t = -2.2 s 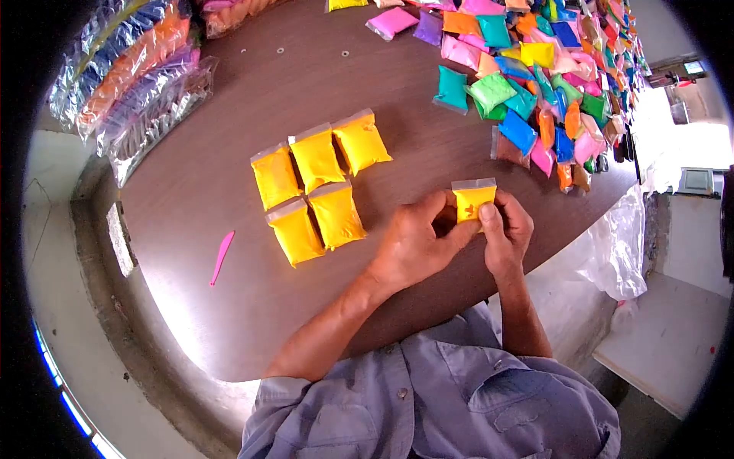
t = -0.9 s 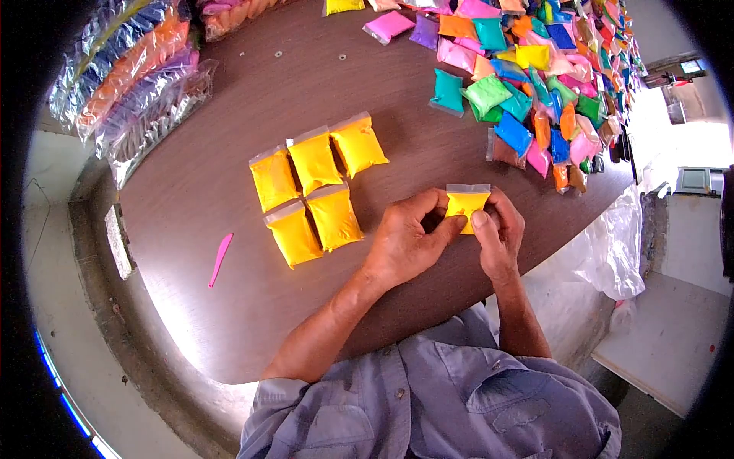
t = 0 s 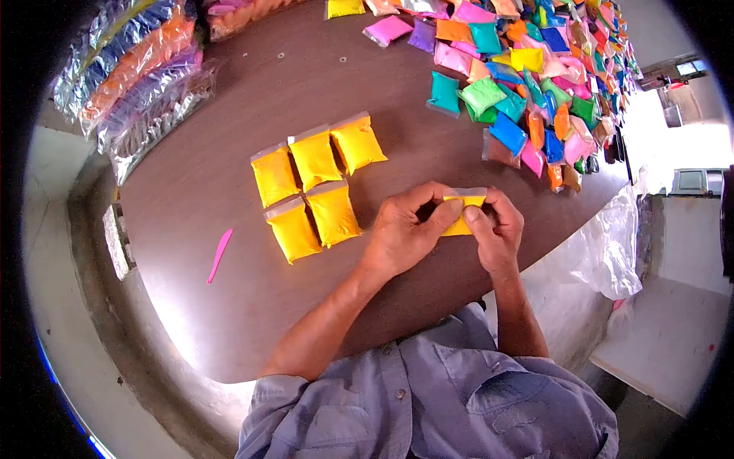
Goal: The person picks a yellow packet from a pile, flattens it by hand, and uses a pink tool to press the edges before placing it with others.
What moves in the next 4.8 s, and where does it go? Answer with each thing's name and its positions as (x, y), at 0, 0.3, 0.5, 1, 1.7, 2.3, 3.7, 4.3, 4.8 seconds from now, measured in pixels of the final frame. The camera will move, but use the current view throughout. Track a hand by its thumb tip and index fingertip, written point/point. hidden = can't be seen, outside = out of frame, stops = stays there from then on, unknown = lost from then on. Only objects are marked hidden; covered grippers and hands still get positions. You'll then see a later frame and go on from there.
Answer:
left hand: (455, 207)/(455, 202) (455, 209)/(453, 204) (463, 212)/(461, 204) (463, 216)/(460, 206) (465, 222)/(455, 211) (471, 226)/(461, 210) (459, 217)/(453, 207) stops

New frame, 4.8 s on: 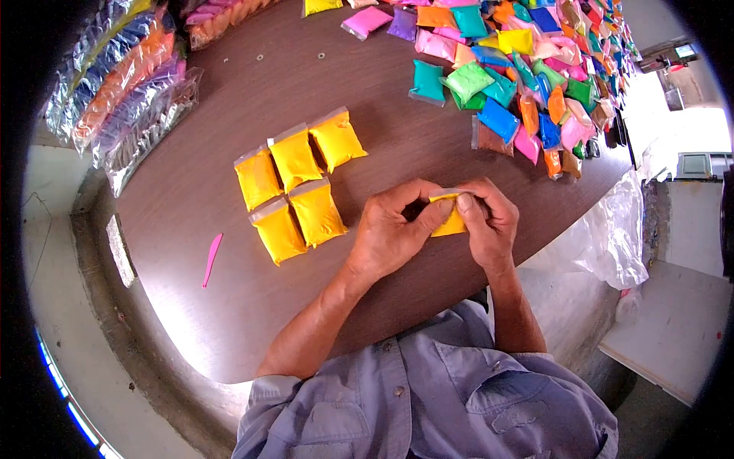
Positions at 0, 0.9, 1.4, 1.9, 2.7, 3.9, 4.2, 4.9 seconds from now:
yellow packet: (448, 212) (448, 199) (450, 194) (452, 197) (452, 204) (453, 210) (452, 205) (453, 200)

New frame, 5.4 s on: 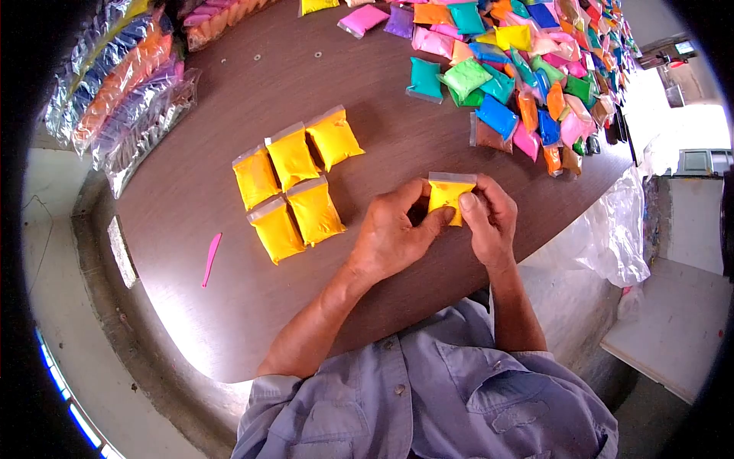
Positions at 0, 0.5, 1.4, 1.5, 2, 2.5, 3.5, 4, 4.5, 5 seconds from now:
yellow packet: (450, 197) (450, 201) (456, 196) (454, 192) (447, 190) (448, 189) (447, 197) (449, 198) (382, 194) (354, 192)
left hand: (444, 214)/(435, 199) (444, 206)/(437, 196) (440, 196)/(434, 184) (425, 188)/(416, 178) (472, 262)/(457, 261) (474, 267)/(457, 263) (419, 271)/(411, 270) (395, 281)/(391, 281) (195, 269)/(185, 264) (203, 259)/(193, 257)
right hand: (460, 198)/(454, 186) (456, 198)/(454, 190) (463, 192)/(461, 183) (463, 186)/(462, 174) (462, 215)/(472, 183) (446, 242)/(452, 198) (445, 237)/(453, 191) (450, 232)/(450, 195) (392, 220)/(379, 193) (364, 219)/(352, 194)

